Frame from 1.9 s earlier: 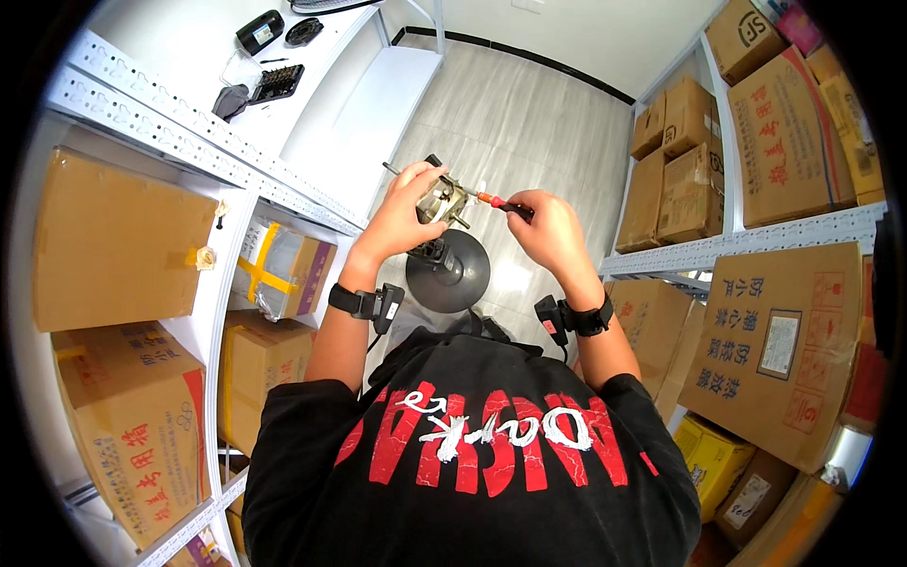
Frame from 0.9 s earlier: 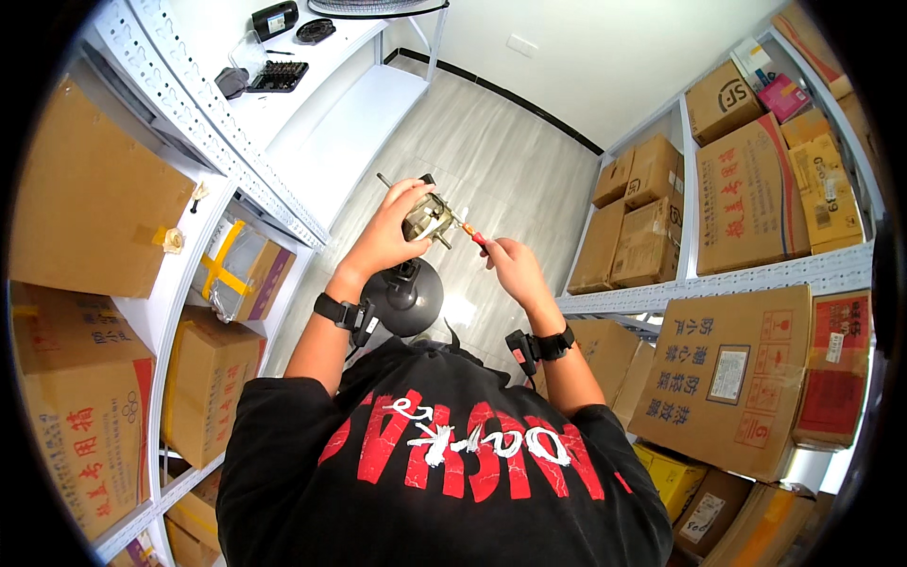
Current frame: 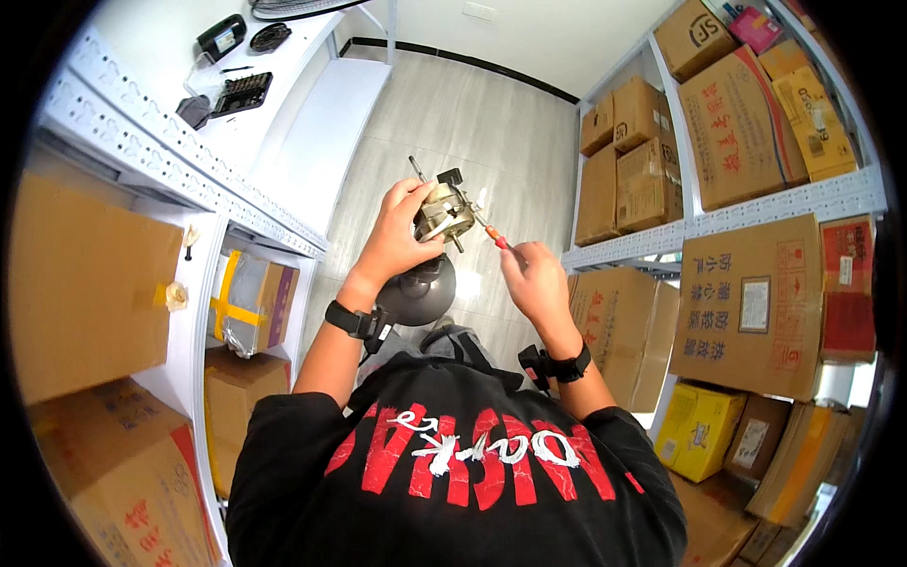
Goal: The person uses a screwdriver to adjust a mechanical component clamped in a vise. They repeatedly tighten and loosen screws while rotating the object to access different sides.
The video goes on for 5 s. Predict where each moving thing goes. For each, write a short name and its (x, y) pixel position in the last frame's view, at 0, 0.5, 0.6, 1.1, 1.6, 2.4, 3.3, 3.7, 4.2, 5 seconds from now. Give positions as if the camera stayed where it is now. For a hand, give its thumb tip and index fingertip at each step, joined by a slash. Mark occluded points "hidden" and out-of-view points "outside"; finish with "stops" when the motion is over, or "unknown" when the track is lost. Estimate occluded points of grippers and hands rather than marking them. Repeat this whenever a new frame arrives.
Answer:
red and black screwdriver: (500, 241) (491, 266) (486, 266) (494, 253) (495, 263) (503, 257) (516, 236) (507, 247) (506, 257) (503, 249)
left hand: (438, 238)/(435, 185) (427, 236)/(436, 187) (429, 230)/(436, 181) (432, 212)/(437, 165) (438, 211)/(439, 167) (440, 216)/(439, 169) (458, 219)/(446, 171) (450, 214)/(441, 168) (446, 216)/(441, 166) (442, 217)/(439, 165)
right hand: (506, 257)/(514, 257) (494, 300)/(499, 289) (482, 294)/(498, 280) (493, 266)/(505, 260) (499, 272)/(510, 264) (506, 268)/(520, 256) (527, 253)/(536, 239) (517, 256)/(530, 250) (512, 267)/(527, 254) (509, 265)/(522, 251)

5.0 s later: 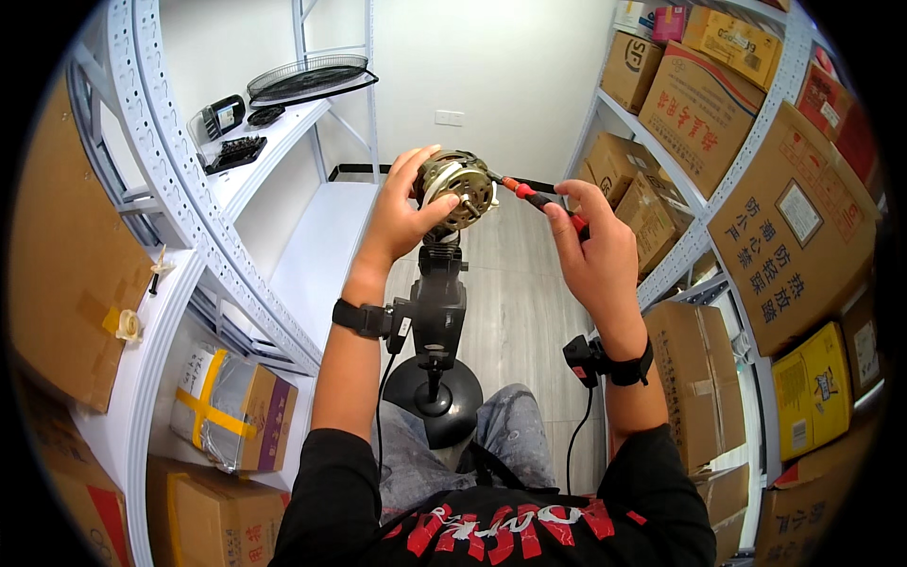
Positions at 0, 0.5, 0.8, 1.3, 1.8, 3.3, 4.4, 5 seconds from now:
red and black screwdriver: (536, 198) (544, 200) (543, 202) (574, 196) (499, 178) (589, 192) (558, 198) (554, 193)
right hand: (550, 220)/(559, 192) (558, 216)/(564, 200) (559, 219)/(564, 206) (584, 203)/(600, 194) (500, 178)/(493, 170) (590, 152)/(599, 154) (583, 214)/(580, 195) (573, 214)/(572, 195)

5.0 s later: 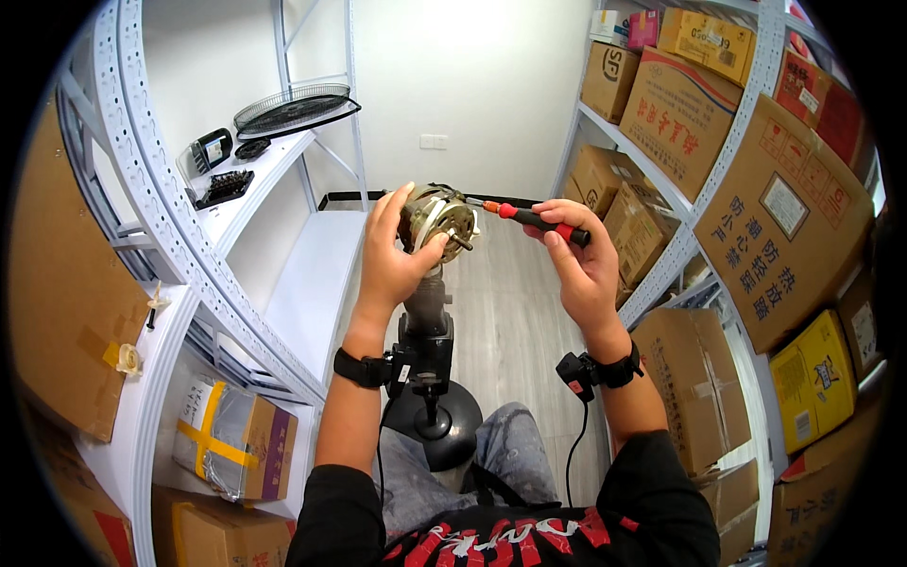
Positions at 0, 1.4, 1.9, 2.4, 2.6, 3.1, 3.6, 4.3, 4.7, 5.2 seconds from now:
right hand: (548, 236)/(545, 217) (541, 225)/(545, 215) (539, 235)/(544, 221) (541, 223)/(550, 212) (537, 251)/(546, 242) (534, 244)/(544, 230) (535, 244)/(546, 226) (538, 249)/(551, 236) (546, 245)/(552, 233) (542, 240)/(549, 233)

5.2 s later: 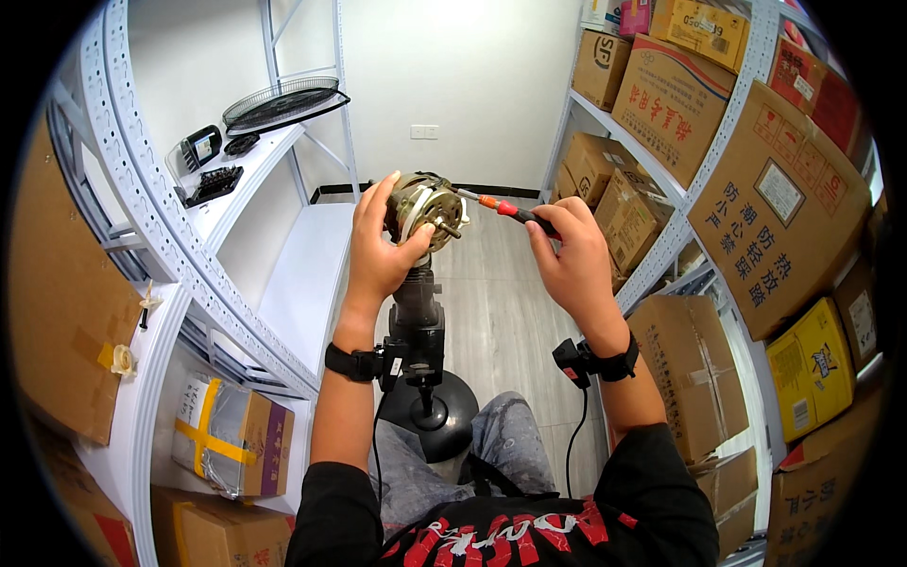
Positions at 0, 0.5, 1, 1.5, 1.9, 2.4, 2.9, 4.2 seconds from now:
red and black screwdriver: (517, 213) (515, 213) (507, 216) (509, 210) (486, 201) (496, 209) (483, 215) (504, 212)
left hand: (426, 229)/(396, 176) (424, 228)/(396, 174) (423, 228)/(395, 176) (419, 232)/(398, 176) (430, 206)/(403, 163) (433, 209)/(425, 168) (433, 205)/(429, 163) (438, 204)/(411, 149)
right hand: (532, 226)/(538, 219) (528, 228)/(536, 218) (522, 236)/(520, 215) (515, 212)/(522, 206) (497, 224)/(500, 211) (502, 224)/(509, 207) (493, 226)/(497, 207) (514, 216)/(524, 192)

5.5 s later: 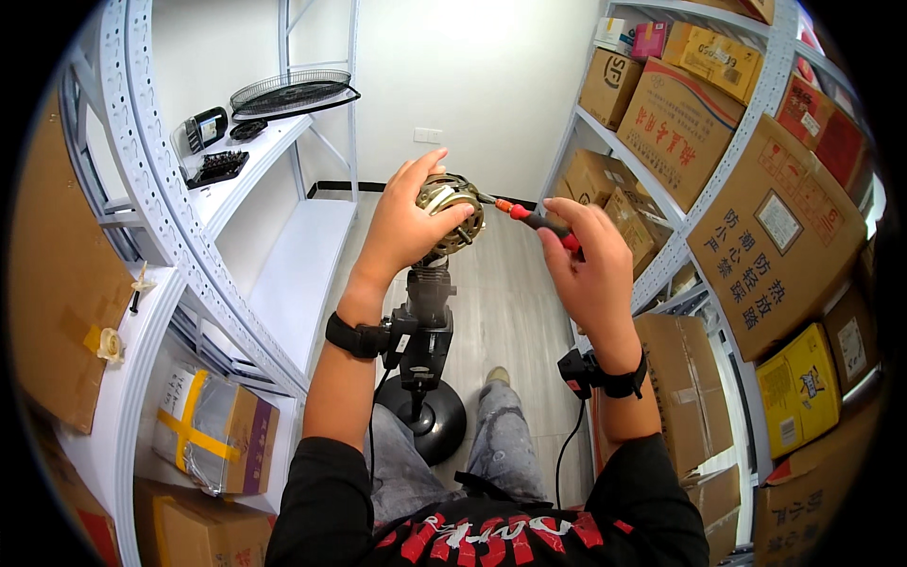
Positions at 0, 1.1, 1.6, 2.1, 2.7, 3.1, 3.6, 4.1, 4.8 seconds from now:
left hand: (464, 211)/(444, 153) (466, 208)/(445, 156) (463, 209)/(447, 157) (467, 207)/(444, 158) (467, 207)/(447, 158) (465, 208)/(446, 158) (464, 209)/(446, 158) (456, 207)/(443, 159) (442, 203)/(432, 159)
right hand: (542, 232)/(551, 205) (543, 236)/(549, 206) (545, 225)/(551, 196) (543, 244)/(552, 212) (546, 229)/(554, 195) (543, 236)/(551, 201) (542, 252)/(549, 217) (538, 233)/(548, 205) (533, 228)/(549, 215)

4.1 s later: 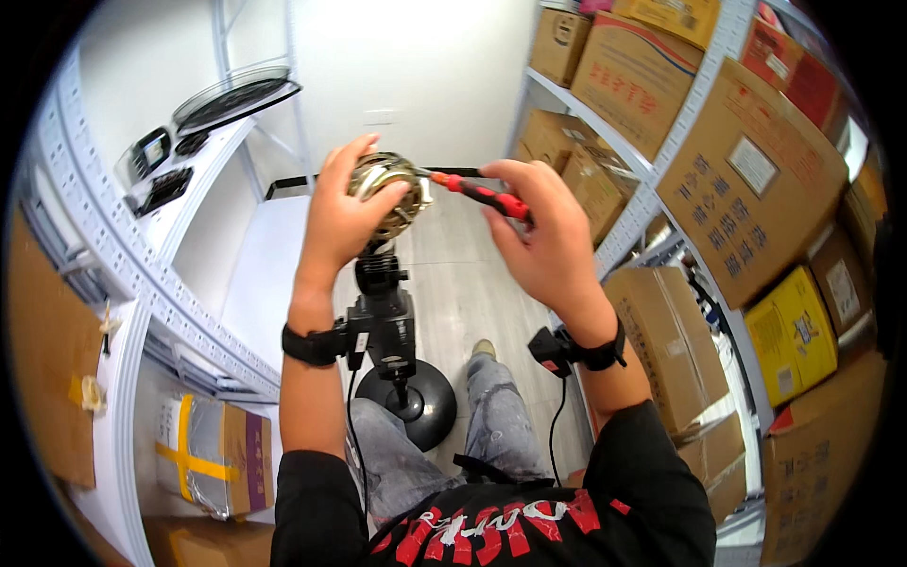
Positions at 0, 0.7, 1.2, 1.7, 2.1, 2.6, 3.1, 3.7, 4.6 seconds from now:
left hand: (397, 186)/(376, 138) (381, 185)/(366, 140) (377, 186)/(363, 141) (380, 187)/(364, 142) (387, 188)/(372, 142) (403, 189)/(381, 141) unknown
right hand: (484, 203)/(491, 170) (475, 198)/(492, 181) (473, 210)/(482, 191) (468, 218)/(478, 182) (471, 218)/(482, 176) (488, 203)/(494, 161) (491, 216)/(493, 176) (488, 203)/(495, 168) (487, 213)/(493, 185)

